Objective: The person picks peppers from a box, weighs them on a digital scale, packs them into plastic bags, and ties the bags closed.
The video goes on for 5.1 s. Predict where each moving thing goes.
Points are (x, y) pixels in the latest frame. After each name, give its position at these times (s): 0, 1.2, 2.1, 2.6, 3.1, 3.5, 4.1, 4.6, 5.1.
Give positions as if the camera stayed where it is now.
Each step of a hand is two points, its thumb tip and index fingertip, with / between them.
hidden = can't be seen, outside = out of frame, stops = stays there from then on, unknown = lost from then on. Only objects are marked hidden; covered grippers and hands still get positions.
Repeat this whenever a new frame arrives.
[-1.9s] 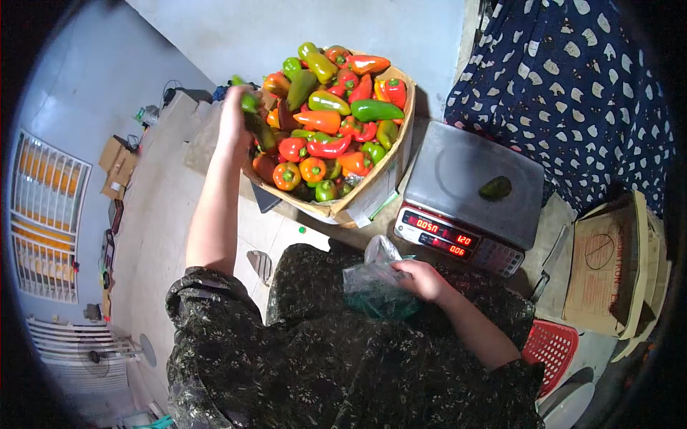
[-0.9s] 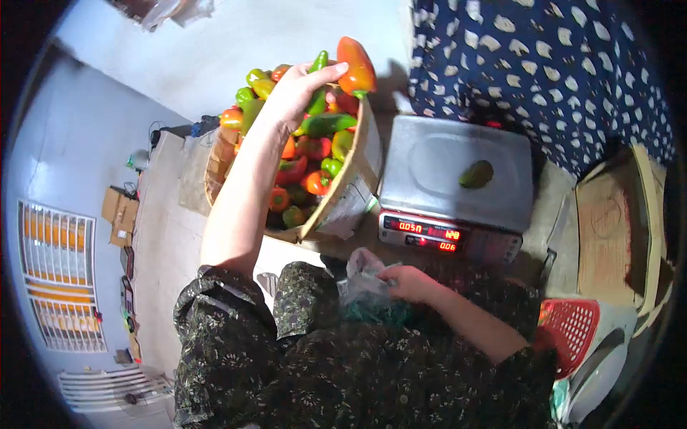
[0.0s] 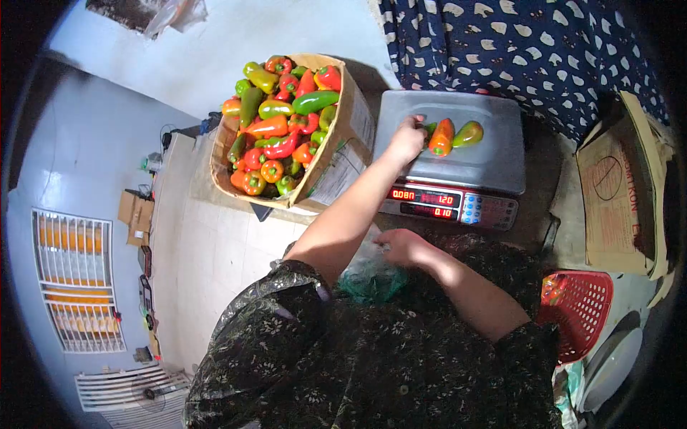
small red-orange pepper: hidden hidden hidden hidden hidden (324, 69) (478, 162) (469, 160) (469, 160)
clear plastic bag: (370, 247) (363, 247) (360, 250) (362, 249) (357, 251) (361, 250) (369, 251) (377, 254) (385, 235)
long red-orange pepper: (306, 84) hidden (286, 76) (233, 129) stops
left hand: (425, 132)/(422, 120) (304, 79)/(300, 63) (287, 93)/(266, 88) (288, 92)/(293, 75) (317, 82)/(314, 69) (334, 68)/(331, 62) (466, 172)/(479, 160) (411, 228)/(409, 223) (387, 261)/(391, 234)
right hand: (382, 259)/(372, 240) (390, 264)/(379, 252) (387, 266)/(374, 256) (389, 266)/(375, 252) (386, 269)/(371, 256) (388, 266)/(373, 254) (385, 267)/(372, 255) (380, 231)/(376, 216) (385, 259)/(378, 242)

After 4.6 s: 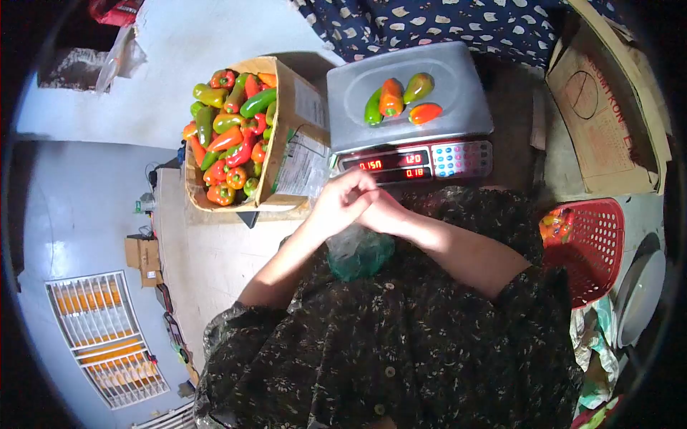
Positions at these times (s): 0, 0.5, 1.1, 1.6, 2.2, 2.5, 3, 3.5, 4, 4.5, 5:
slim bright green pepper: (374, 107) (374, 107) (374, 106) (378, 164) (389, 187) (395, 199) (397, 177) hidden hidden hidden hidden
large orange pepper: (392, 98) (392, 98) (392, 98) (392, 98) (392, 98) (392, 98) (390, 120) (385, 171) (387, 176) (383, 185) (387, 186)
clear plastic bag: (349, 231) (355, 210) (365, 227) (380, 208) (381, 191) (381, 198) (389, 184) (391, 210) (394, 215) (393, 218) (396, 223)
left hand: (373, 196)/(370, 192) (367, 235)/(365, 207) (378, 127)/(362, 99) (369, 174)/(371, 152) (402, 212)/(404, 203) (376, 107)/(370, 116) (397, 144)/(377, 117) (388, 198)/(373, 165) (380, 196)/(371, 175) (377, 210)/(369, 182) (375, 206)/(373, 181)
right hand: (349, 207)/(341, 193) (358, 233)/(347, 218) (393, 229)/(377, 210) (404, 189)/(400, 151) (395, 219)/(381, 193) (402, 204)/(383, 185) (398, 160)/(393, 164) (388, 188)/(386, 175) (388, 192)/(387, 184) (385, 201)/(379, 189) (385, 199)/(385, 190)

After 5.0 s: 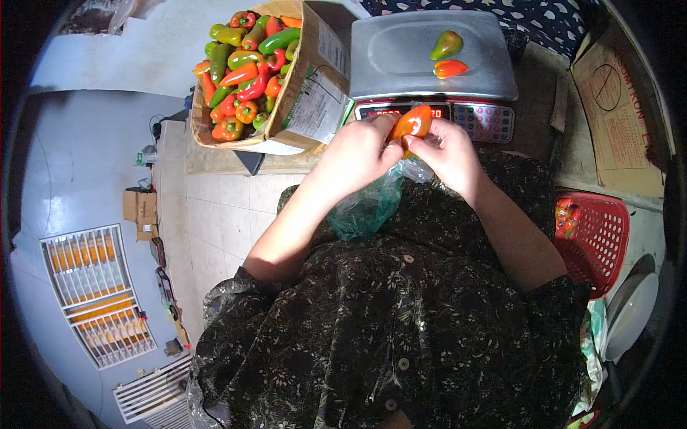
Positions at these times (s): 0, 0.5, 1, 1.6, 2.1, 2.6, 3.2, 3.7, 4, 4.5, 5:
olive green pepper: (447, 44) (447, 44) (447, 44) (447, 44) (447, 44) (447, 44) (447, 44) (447, 44) (447, 44) (400, 39) (398, 160)
slim bright green pepper: hidden hidden hidden (402, 151) (415, 142) hidden hidden hidden hidden hidden (376, 187)
large orange pepper: (411, 128) (412, 131) (408, 130) (404, 116) (367, 117) (414, 142) (398, 165) (401, 161) (405, 158) (410, 152) (404, 162)
small red-orange pepper: (451, 69) (451, 69) (451, 69) (451, 69) (451, 69) (451, 69) (451, 69) (451, 69) (454, 67) (370, 45) (379, 162)
clear plastic bag: (415, 168) (416, 170) (411, 168) (401, 160) (409, 138) (396, 135) (382, 171) (400, 190) (389, 167) (400, 148) (383, 161)
left hand: (397, 144)/(396, 120) (391, 142)/(393, 124) (387, 141)/(394, 122) (398, 138)/(399, 109) (364, 134)/(363, 107) (388, 155)/(399, 139) (402, 173)/(404, 155) (396, 170)/(411, 160) (456, 75)/(456, 52) (368, 34)/(390, 24) (384, 152)/(399, 146)
right hand: (407, 141)/(407, 133) (406, 141)/(408, 135) (410, 141)/(404, 127) (411, 137)/(403, 120) (427, 136)/(410, 109) (391, 193)/(362, 158) (375, 227)/(341, 208) (407, 166)/(380, 137) (409, 161)/(381, 143) (410, 142)/(397, 112) (413, 157)/(388, 122)

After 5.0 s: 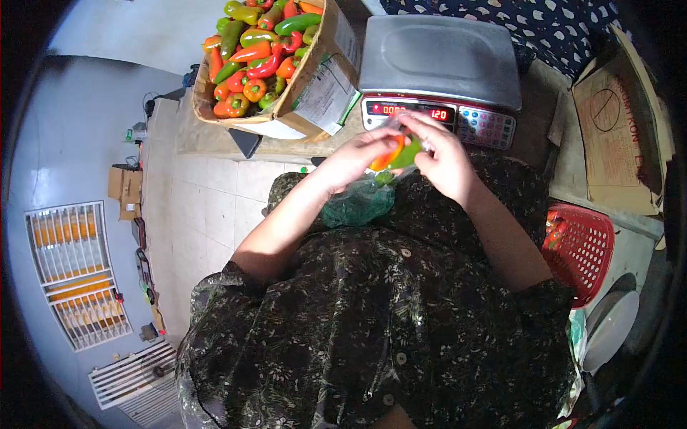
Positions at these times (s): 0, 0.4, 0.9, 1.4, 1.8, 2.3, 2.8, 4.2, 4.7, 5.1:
olive green pepper: (407, 153) hidden hidden hidden hidden (417, 137) (409, 145) hidden hidden (407, 157)
slim bright green pepper: (384, 177) hidden hidden hidden hidden hidden (395, 151) hidden hidden hidden
large orange pepper: (409, 157) (402, 164) (395, 171) (385, 160) (367, 158) (349, 122) (348, 118) (416, 145) (428, 148) (646, 162)
small red-orange pepper: (388, 153) (402, 139) (407, 141) (412, 142) (418, 144) (415, 148) (412, 155) hidden hidden (423, 159)
clear plastic bag: (394, 152) (394, 158) (388, 151) (401, 138) (411, 130) (409, 132) (400, 148) (395, 159) (396, 145) (409, 155)
left hand: (397, 144)/(410, 140) (406, 175)/(410, 156) (393, 147)/(394, 128) (365, 177)/(378, 139) (354, 176)/(354, 180) (349, 148)/(350, 119) (330, 119)/(360, 136) (407, 171)/(402, 132) (391, 165)/(391, 134) (375, 150)/(377, 142)
right hand: (423, 152)/(404, 115) (377, 207)/(359, 189) (384, 202)/(359, 175) (425, 152)/(411, 110) (435, 143)/(424, 101) (436, 141)/(426, 99) (422, 150)/(400, 123) (406, 153)/(401, 133) (420, 158)/(412, 145) (637, 118)/(650, 118)

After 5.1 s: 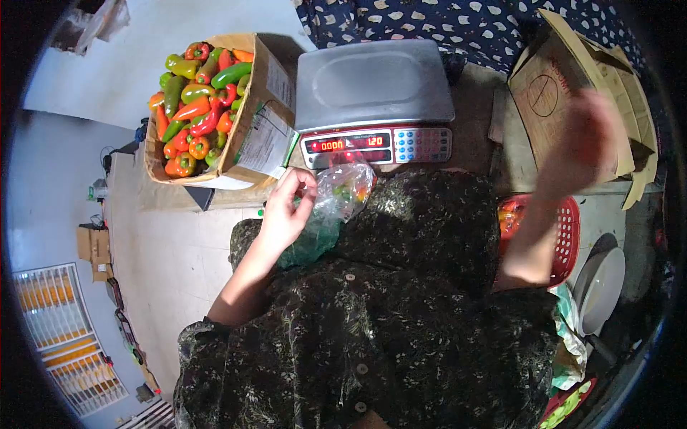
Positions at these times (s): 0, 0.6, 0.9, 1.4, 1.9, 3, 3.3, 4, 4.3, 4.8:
olive green pepper: (346, 191) (349, 188) (351, 186) (377, 132) (403, 76) (388, 73) stops
slim bright green pepper: hidden hidden (339, 191) (327, 191) hidden (421, 70) stops
small red-orange pepper: (362, 190) (363, 190) (358, 194) (342, 197) (395, 66) (382, 57) stops
clear plastic bag: (345, 191) (358, 191) (348, 182) (344, 168) (410, 67) (399, 43) stops
red pepper: (225, 122) (225, 122) (238, 108) (268, 79) (353, 89) (343, 97) (292, 99) (200, 112) (221, 132) (221, 132)
tapered orange pepper: (192, 109) (192, 109) (192, 109) (192, 109) (192, 109) (192, 109) (192, 109) (192, 109) (176, 103) (358, 99)
left hand: (311, 193)/(311, 185) (316, 202)/(314, 194) (225, 152)/(225, 140) (273, 94)/(261, 72) (351, 91)/(334, 77) (293, 45)/(284, 32) (357, 107)/(356, 86) (176, 102)/(169, 88) (173, 110)/(163, 105) (351, 113)/(345, 106)
right hand: (569, 101)/(585, 95) (341, 197)/(332, 174) (355, 200)/(331, 190) (354, 167)/(318, 140) (409, 70)/(401, 47) (475, 47)/(509, 36) (429, 15)/outside (413, 50)/(418, 29) (439, 88)/(439, 72) (448, 83)/(445, 75)

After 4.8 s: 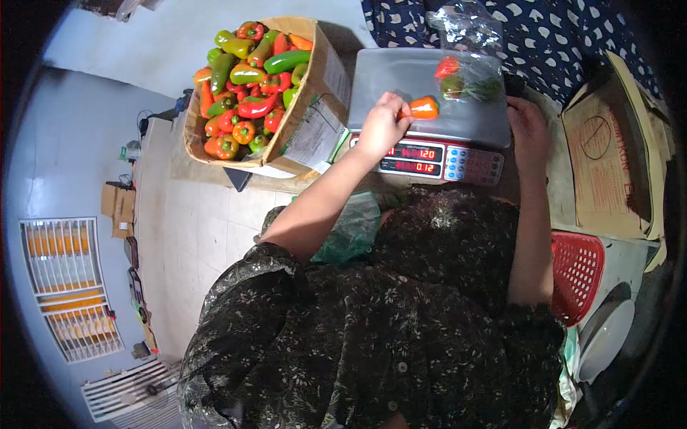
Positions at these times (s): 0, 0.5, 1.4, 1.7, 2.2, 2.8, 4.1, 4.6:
clear plastic bag: (469, 56) (469, 56) (469, 56) (469, 56) (442, 69) (409, 71) stops
tapered orange pepper: (421, 108) (422, 100) (428, 105) (420, 108) (393, 100) (385, 105) (227, 89) (209, 86)
left hand: (411, 121)/(406, 113) (344, 68)/(337, 56) (428, 119)/(437, 94) (418, 122)/(428, 98) (399, 114)/(393, 87) (375, 124)/(367, 103) (241, 89)/(225, 84) (231, 66)/(215, 55)
right hand: (512, 110)/(510, 101) (511, 106)/(510, 97) (522, 102)/(522, 93) (500, 69)/(509, 43) (435, 82)/(443, 85) (506, 108)/(503, 100) (486, 105)/(480, 105) (493, 106)/(488, 106)

